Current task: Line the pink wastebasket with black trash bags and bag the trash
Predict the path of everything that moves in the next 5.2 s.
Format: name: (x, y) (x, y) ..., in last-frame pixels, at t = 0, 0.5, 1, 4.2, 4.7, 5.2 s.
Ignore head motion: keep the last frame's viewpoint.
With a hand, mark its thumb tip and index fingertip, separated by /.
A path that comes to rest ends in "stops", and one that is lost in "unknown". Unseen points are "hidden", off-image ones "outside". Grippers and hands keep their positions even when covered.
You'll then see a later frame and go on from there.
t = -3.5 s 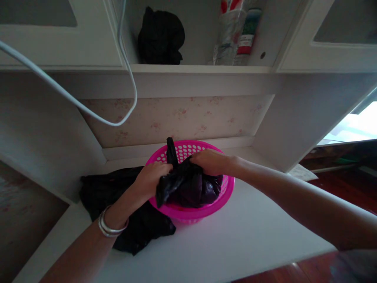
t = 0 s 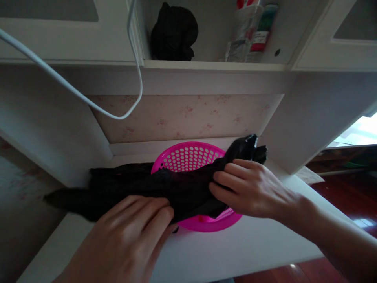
black trash bag with trash inside: (180, 190) (191, 214) (197, 214) (200, 184) (213, 204) (221, 212)
pink plastic wastebasket: (197, 185) (197, 185) (197, 185) (196, 188) (213, 212) (218, 218)
right hand: (215, 185)/(214, 192) (261, 245)/(250, 248) (244, 232)/(250, 247) unknown

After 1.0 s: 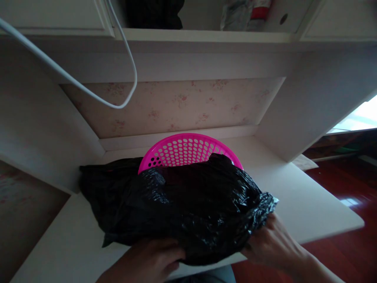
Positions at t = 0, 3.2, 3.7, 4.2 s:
black trash bag with trash inside: (191, 208) (195, 178) (208, 198) (215, 206)
pink plastic wastebasket: (190, 161) (191, 181) (209, 205) (213, 210)
left hand: (169, 267)/(188, 264) (158, 151)/(158, 145) (158, 171)/(160, 158) (145, 182)/(154, 166)

